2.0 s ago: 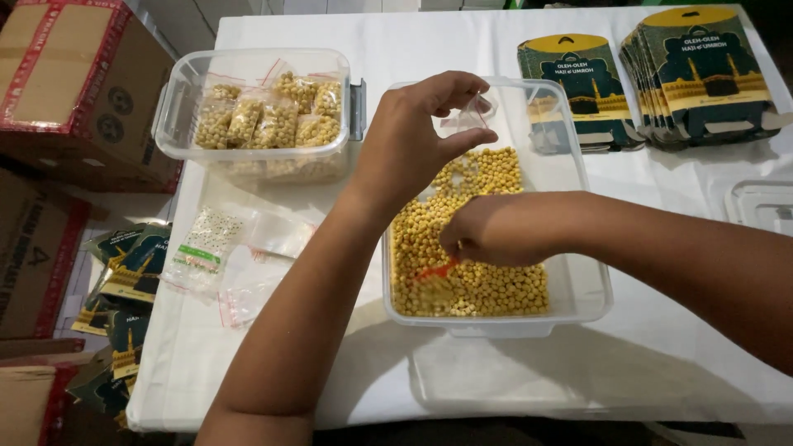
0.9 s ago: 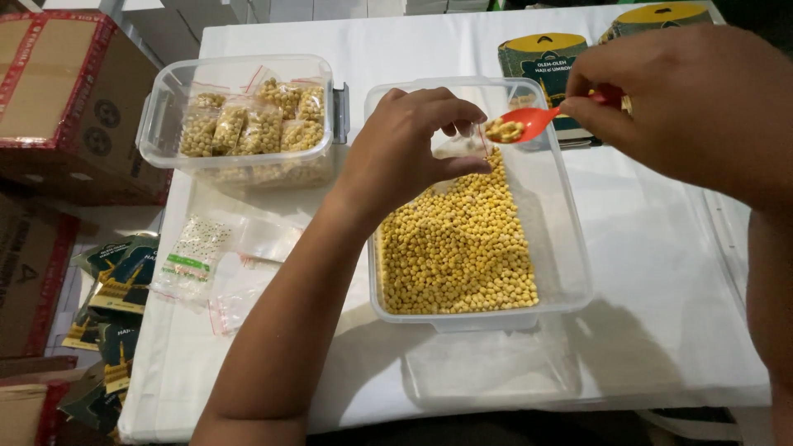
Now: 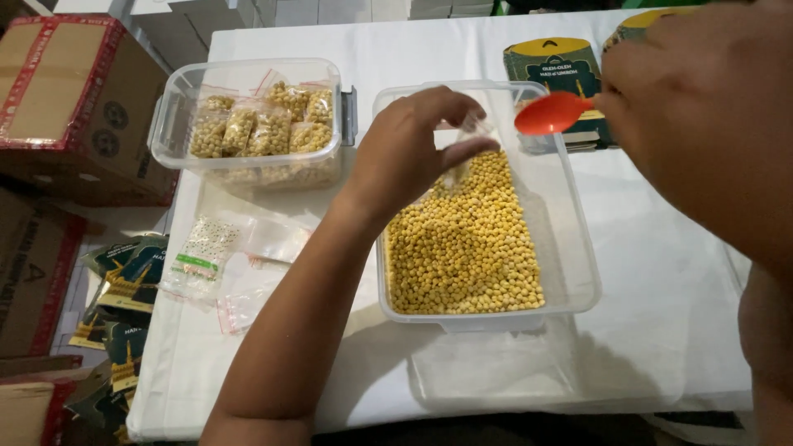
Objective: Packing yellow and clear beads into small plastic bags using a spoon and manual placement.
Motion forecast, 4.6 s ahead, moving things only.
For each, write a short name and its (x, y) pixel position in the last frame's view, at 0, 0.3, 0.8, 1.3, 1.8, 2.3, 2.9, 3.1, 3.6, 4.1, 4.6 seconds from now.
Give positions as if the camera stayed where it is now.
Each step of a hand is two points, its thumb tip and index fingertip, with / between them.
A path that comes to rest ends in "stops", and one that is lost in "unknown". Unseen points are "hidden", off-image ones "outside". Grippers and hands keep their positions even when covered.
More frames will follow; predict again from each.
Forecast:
red plastic spoon: (580, 105) (460, 205) (480, 233) (552, 166) (567, 116) (553, 118) (464, 280) (467, 257) (538, 166) (560, 120) (575, 108)
small clear zip bag: (463, 151) (453, 122) (457, 121) (461, 138) (469, 147) (471, 148) (456, 119) (453, 122) (462, 133) (470, 148) (472, 147)
left hand: (494, 148)/(478, 121) (481, 108)/(466, 87) (489, 122)/(473, 94) (492, 151)/(479, 120) (501, 174)/(487, 130) (498, 178)/(485, 132) (483, 117)/(462, 92) (480, 110)/(467, 90) (497, 148)/(480, 110) (501, 171)/(488, 124) (504, 163)/(492, 123)
right hand: (592, 87)/(642, 105) (495, 205)/(454, 184) (489, 229)/(500, 239) (564, 165)/(593, 167) (589, 108)/(600, 106) (567, 106)/(618, 119) (495, 261)/(498, 274) (481, 249)/(490, 262) (554, 165)/(552, 167) (584, 111)/(604, 108) (596, 96)/(617, 96)

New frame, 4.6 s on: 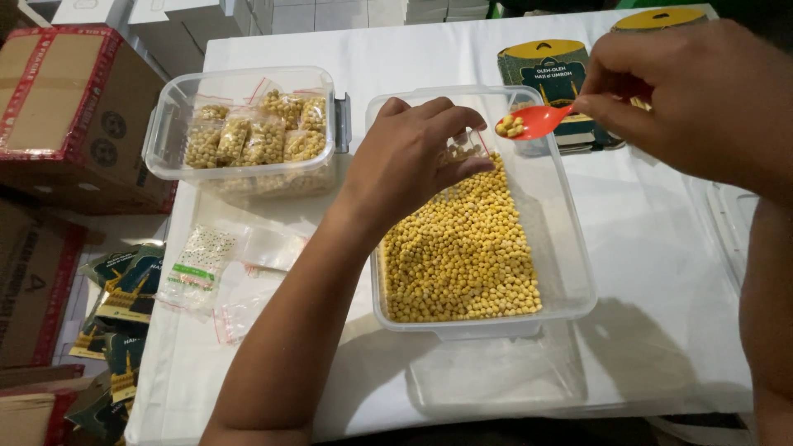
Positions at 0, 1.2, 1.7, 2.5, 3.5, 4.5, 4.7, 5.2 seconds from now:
red plastic spoon: (565, 111) (454, 270) (527, 188) (569, 94) (495, 210) (558, 104) (566, 99) (513, 202)
small clear zip bag: (462, 152) (445, 127) (449, 132) (457, 145) (439, 116) (468, 145) (467, 146) (458, 150)
left hand: (494, 169)/(482, 128) (460, 109)/(453, 96) (481, 141)/(465, 105) (489, 151)/(474, 107) (466, 112)/(455, 97) (495, 163)/(479, 127) (496, 161)/(479, 126) (490, 149)/(463, 124)
right hand: (585, 100)/(606, 99) (474, 261)/(483, 270) (543, 186)/(546, 191) (594, 66)/(646, 105) (514, 205)/(527, 213) (578, 92)/(589, 99) (589, 87)/(601, 95) (530, 191)/(530, 209)

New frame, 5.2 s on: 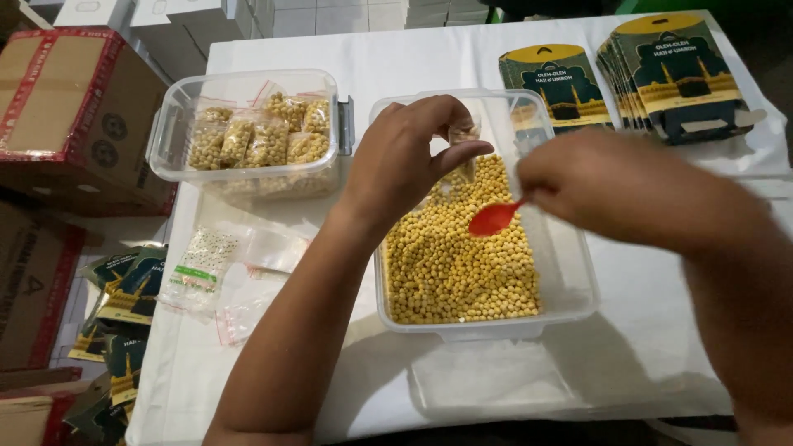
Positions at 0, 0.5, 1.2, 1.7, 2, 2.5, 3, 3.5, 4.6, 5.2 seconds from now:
red plastic spoon: (514, 207) (461, 252) stops
small clear zip bag: (460, 155) (456, 160) (464, 143) (461, 148) (464, 144) (465, 146) (472, 150) (458, 128) (285, 123) (285, 123)
left hand: (491, 154)/(464, 130) (494, 167)/(451, 130) (466, 123)/(468, 123) (467, 117)/(465, 131) (467, 118)/(460, 129) (463, 120)/(460, 128) (470, 131)/(464, 136) (463, 144)/(442, 111) (286, 274)/(282, 275) (242, 342)/(245, 337)
right hand: (530, 196)/(531, 214) (486, 145)/(486, 151) (483, 127)/(488, 127) (477, 127)/(483, 130) (480, 126)/(487, 127) (487, 122)/(490, 127) (486, 131)/(489, 133) (490, 117)/(495, 120) (452, 185)/(472, 187) (453, 190)/(469, 187)

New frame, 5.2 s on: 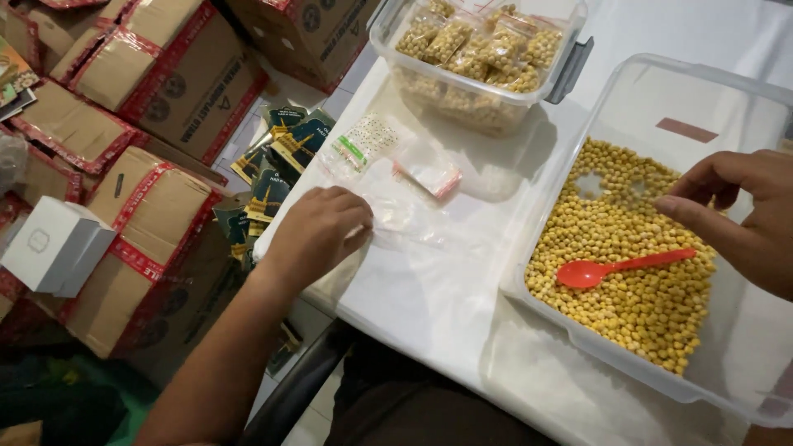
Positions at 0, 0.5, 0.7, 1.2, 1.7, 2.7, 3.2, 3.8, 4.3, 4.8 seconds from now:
red plastic spoon: (617, 266) (617, 266) (617, 266) (617, 266) (617, 266) (617, 266) (617, 266) (617, 266) (618, 270) (607, 242)
small clear zip bag: (384, 228) (598, 143) (760, 156) (777, 151) (785, 152) outside outside outside (761, 126) (748, 126)
left hand: (369, 229)/(373, 227) (584, 148)/(682, 68) (703, 147)/outside (779, 126)/outside outside (764, 174)/outside (787, 183)/outside outside (775, 148)/(776, 97) (761, 150)/(774, 95)
right hand: (659, 199)/(680, 205) (727, 184)/(754, 149) (779, 161)/outside (792, 156)/(777, 156) (766, 147)/(781, 159) outside outside outside (659, 270)/(630, 252) (683, 270)/(637, 257)

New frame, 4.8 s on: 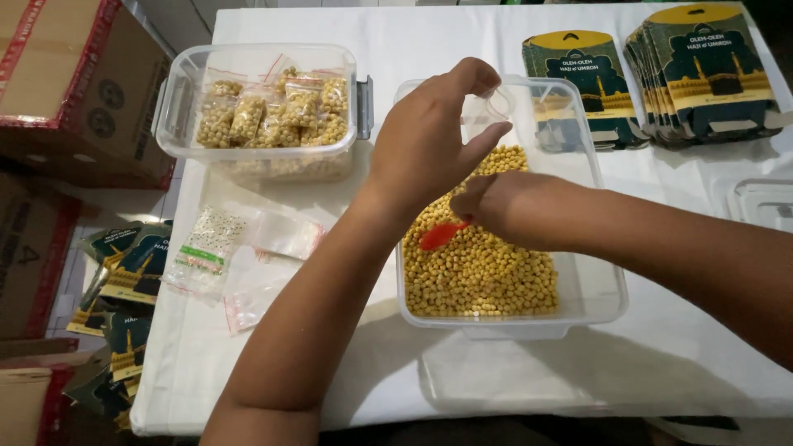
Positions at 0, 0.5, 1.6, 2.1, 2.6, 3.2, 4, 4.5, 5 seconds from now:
red plastic spoon: (460, 227) (494, 232) (609, 119) (542, 191) (486, 258) (620, 124) (626, 107) (569, 179) (486, 260)
small clear zip bag: (488, 114) (493, 119) (504, 144) (500, 129) (504, 117) (502, 131) (505, 140) (500, 116) (491, 101)
left hand: (505, 126)/(490, 88) (511, 132)/(499, 93) (530, 167)/(522, 123) (517, 138)/(504, 101) (527, 126)/(502, 90) (527, 149)/(516, 109) (533, 157)/(523, 116) (519, 121)/(502, 96) (518, 104)/(499, 76)
right hand: (516, 224)/(484, 229) (501, 227)/(512, 238) (632, 107)/(644, 112) (564, 183)/(549, 194) (502, 248)/(505, 265) (635, 125)/(633, 116) (638, 96)/(647, 101) (598, 189)/(574, 182) (501, 247)/(497, 261)

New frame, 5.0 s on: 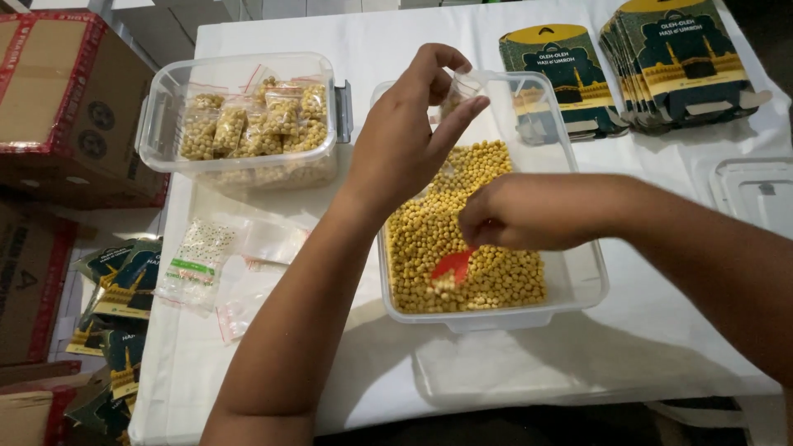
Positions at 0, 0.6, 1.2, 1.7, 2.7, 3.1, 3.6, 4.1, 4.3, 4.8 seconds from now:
red plastic spoon: (467, 255) (585, 116) (569, 97) (516, 192) (561, 159) (588, 101) (561, 103) (495, 216) (468, 278) (548, 163)
small clear zip bag: (457, 99) (469, 126) (477, 136) (473, 123) (466, 127) (474, 138) (474, 139) (468, 120) (465, 113) (463, 121)
left hand: (483, 100)/(463, 74) (496, 145)/(482, 102) (503, 152)/(492, 113) (496, 129)/(475, 96) (497, 136)/(481, 102) (502, 154)/(491, 118) (505, 157)/(490, 118) (492, 122)/(474, 90) (486, 111)/(472, 84) (498, 133)/(481, 95)
right hand: (482, 242)/(480, 256) (612, 108)/(598, 106) (599, 73)/(594, 86) (545, 197)/(535, 195) (578, 155)/(577, 159) (609, 89)/(612, 93) (587, 99)/(610, 103) (522, 216)/(497, 206) (507, 259)/(500, 274) (568, 157)/(561, 158)

